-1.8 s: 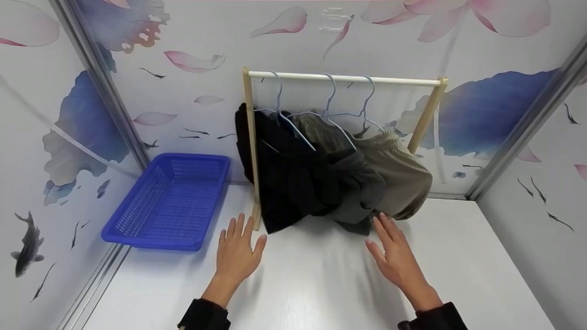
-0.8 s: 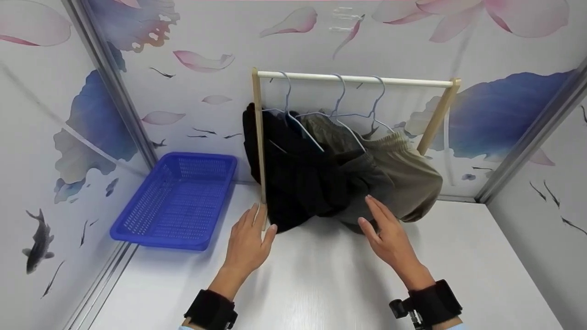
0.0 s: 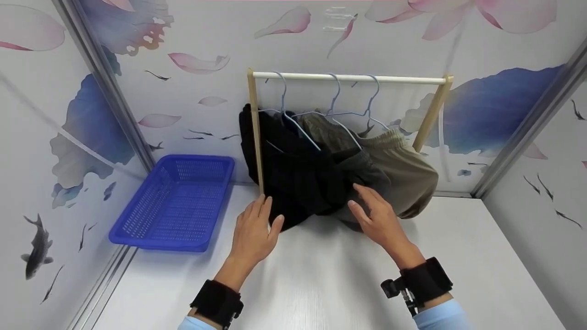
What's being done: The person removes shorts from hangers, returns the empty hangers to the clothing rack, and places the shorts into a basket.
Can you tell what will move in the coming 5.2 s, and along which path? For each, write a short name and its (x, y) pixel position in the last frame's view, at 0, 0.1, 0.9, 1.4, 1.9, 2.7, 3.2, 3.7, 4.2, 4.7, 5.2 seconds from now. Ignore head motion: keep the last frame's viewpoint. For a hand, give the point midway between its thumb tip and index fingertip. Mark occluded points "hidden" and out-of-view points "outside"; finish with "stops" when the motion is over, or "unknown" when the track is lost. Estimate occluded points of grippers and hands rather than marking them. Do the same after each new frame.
light blue wire hanger: (283, 128) (283, 128) (283, 128) (283, 128) (283, 128) (283, 128) (285, 128) (294, 124) (299, 123) (301, 124) (308, 129)
left hand: (280, 207) (281, 206) (287, 196) (296, 188) (300, 187) (304, 186) (305, 185) (303, 185) stops
right hand: (355, 194) (355, 192) (348, 179) (341, 162) (332, 158) (331, 153) (334, 155) (343, 154) (347, 152) (350, 156) (356, 161)

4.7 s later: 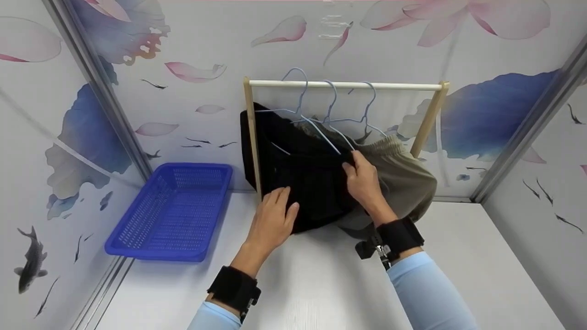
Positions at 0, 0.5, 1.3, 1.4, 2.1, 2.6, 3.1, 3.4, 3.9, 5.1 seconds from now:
black shorts: (298, 178) (302, 180) (310, 190) (309, 191) (313, 200) (317, 209) (320, 217) (320, 223) (318, 231) (313, 235)
light blue wire hanger: (298, 131) (305, 137) (316, 154) (317, 155) (322, 172) (327, 186) (327, 198) (323, 210) (319, 222) (310, 242)
right hand: (348, 163) (354, 168) (364, 186) (365, 188) (371, 203) (376, 216) (377, 227) (376, 232) (372, 243) (373, 258)

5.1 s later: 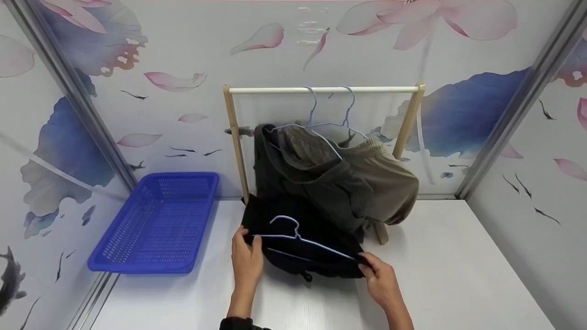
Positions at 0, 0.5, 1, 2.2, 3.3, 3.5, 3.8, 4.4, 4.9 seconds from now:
black shorts: (301, 240) (304, 240) (304, 245) (305, 253) stops
light blue wire hanger: (297, 247) (303, 246) (307, 249) (317, 253) (316, 254) stops
left hand: (258, 233) (256, 231) (256, 241) (268, 244) (263, 244) (260, 245) (256, 244) (251, 245) (250, 243)
right hand: (361, 260) (368, 257) (370, 256) (371, 253) (370, 261) stops

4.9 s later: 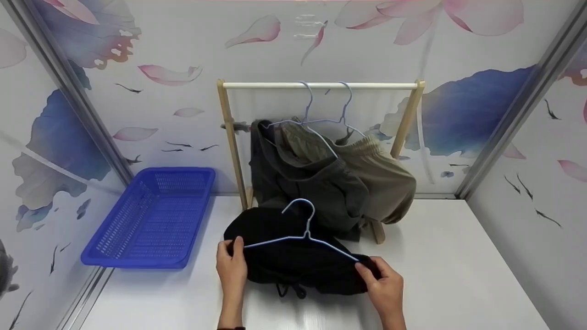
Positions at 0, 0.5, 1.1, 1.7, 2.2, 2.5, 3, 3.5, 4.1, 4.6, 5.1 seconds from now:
light blue wire hanger: (305, 252) (307, 251) (309, 251) (308, 251) (311, 250) stops
left hand: (243, 241) (241, 240) (237, 241) (238, 240) (231, 237) (229, 238) (231, 234) (236, 233) (234, 234) (238, 237) (243, 242)

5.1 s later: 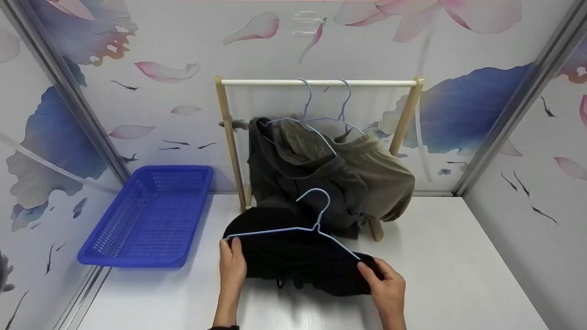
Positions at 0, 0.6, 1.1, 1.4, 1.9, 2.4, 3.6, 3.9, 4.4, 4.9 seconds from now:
light blue wire hanger: (312, 245) (312, 246) (313, 245) (314, 245) (314, 246) (311, 248) (301, 240) (299, 240) (295, 246) (293, 252)
left hand: (241, 241) (236, 241) (242, 244) (242, 247) (245, 247) (242, 241) (250, 238) (260, 232) (289, 231) (297, 237)
right hand: (364, 259) (365, 261) (365, 260) (366, 260) (367, 260) (364, 263) (355, 262) stops

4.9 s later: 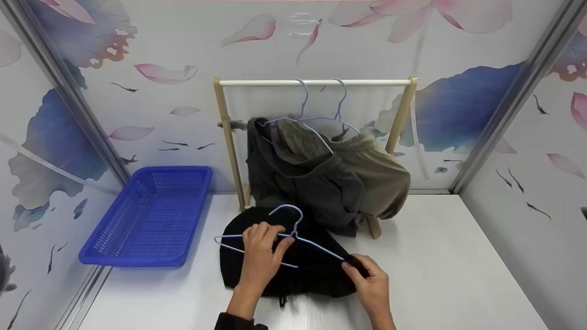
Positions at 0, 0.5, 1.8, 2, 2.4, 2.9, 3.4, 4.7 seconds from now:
light blue wire hanger: (292, 249) (289, 249) (276, 243) (276, 243) (278, 242) (281, 244) (287, 248) (288, 244)
left hand: (295, 235) (291, 235) (276, 229) (276, 229) (279, 230) (283, 233) (288, 235) (289, 229)
right hand: (349, 258) (354, 256) (362, 255) (362, 255) (365, 258) (367, 259) (357, 255) (349, 272)

